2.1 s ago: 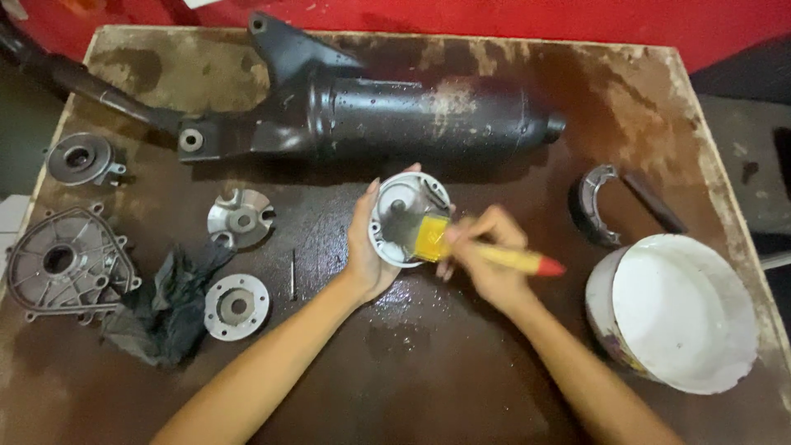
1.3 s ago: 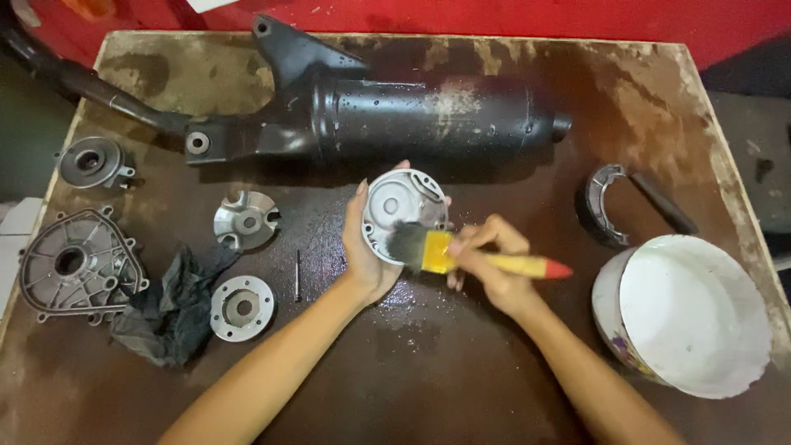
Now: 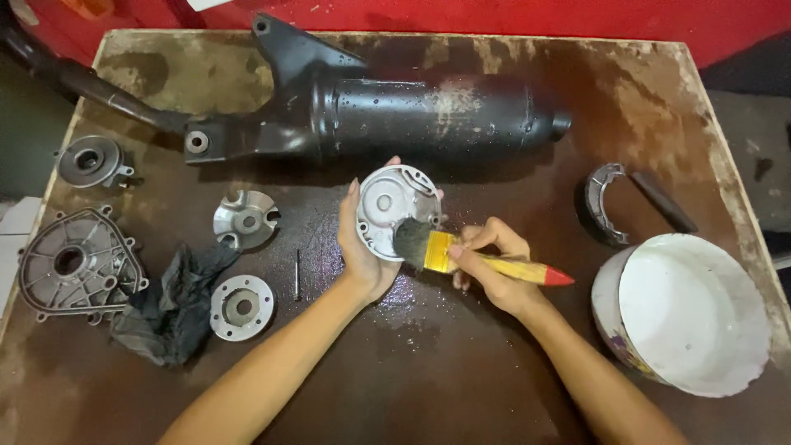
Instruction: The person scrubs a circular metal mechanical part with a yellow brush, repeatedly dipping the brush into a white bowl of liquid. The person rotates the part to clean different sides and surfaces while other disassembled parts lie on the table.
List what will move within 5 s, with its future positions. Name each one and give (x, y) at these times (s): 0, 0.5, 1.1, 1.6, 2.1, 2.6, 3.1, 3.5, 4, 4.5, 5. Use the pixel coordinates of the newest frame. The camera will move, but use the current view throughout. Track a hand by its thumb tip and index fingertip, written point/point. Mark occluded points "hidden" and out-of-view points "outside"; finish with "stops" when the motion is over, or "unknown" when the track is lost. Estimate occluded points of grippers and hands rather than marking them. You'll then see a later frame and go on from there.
round silver metal housing cover: (398, 213) (399, 210) (405, 211) (419, 220) (421, 220) (407, 210) (415, 212) (411, 213) (415, 215) (410, 212) (407, 211)
yellow paintbrush with red tip: (480, 261) (490, 245) (466, 259) (482, 243) (496, 228) (524, 257) (730, 280) outside (474, 224) (476, 239) (471, 255)
left hand: (354, 181)/(406, 159) (355, 183)/(404, 158) (362, 179)/(414, 162) (381, 187)/(429, 169) (390, 183)/(435, 167) (368, 177)/(421, 161) (379, 177)/(427, 162) (370, 177)/(420, 163) (374, 180)/(426, 164) (368, 178)/(419, 161) (368, 178)/(418, 160)
right hand: (468, 235)/(483, 238) (473, 232)/(486, 231) (455, 237)/(470, 233) (462, 227)/(488, 222) (471, 216)/(497, 218) (484, 245)/(513, 250) (684, 271)/(716, 283) (733, 304)/(754, 299) (437, 212)/(460, 217) (453, 216)/(474, 221) (459, 226)/(477, 229)

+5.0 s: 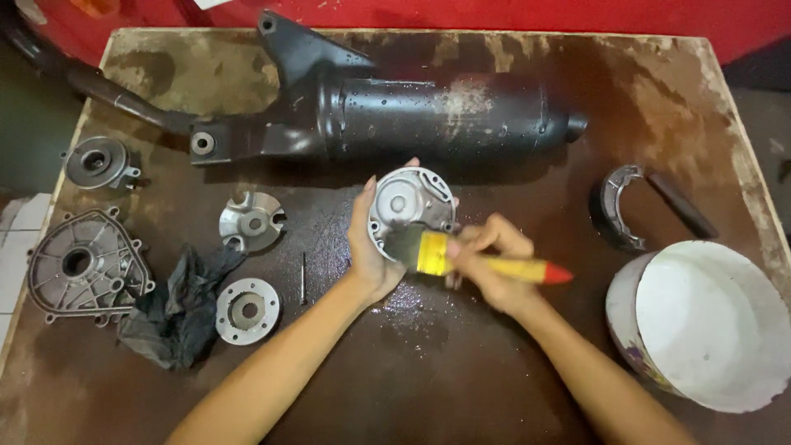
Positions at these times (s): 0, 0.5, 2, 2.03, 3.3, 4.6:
round silver metal housing cover: (410, 215) (400, 213) (393, 208) (391, 208) (414, 217) (413, 221)
yellow paintbrush with red tip: (476, 261) (479, 262) (490, 243) (485, 253) (478, 236) (484, 233)
left hand: (370, 181)/(422, 163) (357, 179)/(410, 160) (347, 183)/(392, 155) (348, 185)/(396, 157) (378, 186)/(421, 166) (377, 188)/(425, 169)
right hand: (464, 231)/(483, 234) (468, 234)/(485, 238) (478, 223)/(496, 230) (474, 224)/(493, 232) (462, 222)/(481, 224) (462, 217)/(476, 222)

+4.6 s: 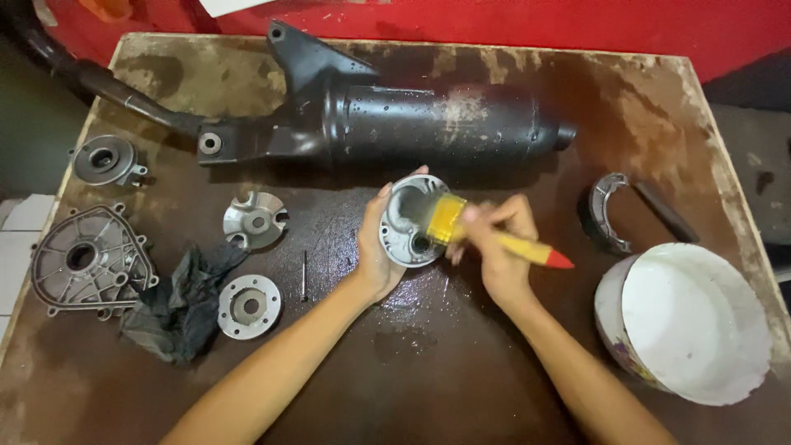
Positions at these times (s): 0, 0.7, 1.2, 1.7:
yellow paintbrush with red tip: (483, 235) (468, 259) (488, 238) (496, 230)
right hand: (463, 218)/(476, 224) (459, 234)/(476, 238) (471, 223)/(487, 223) (472, 219)/(489, 224)

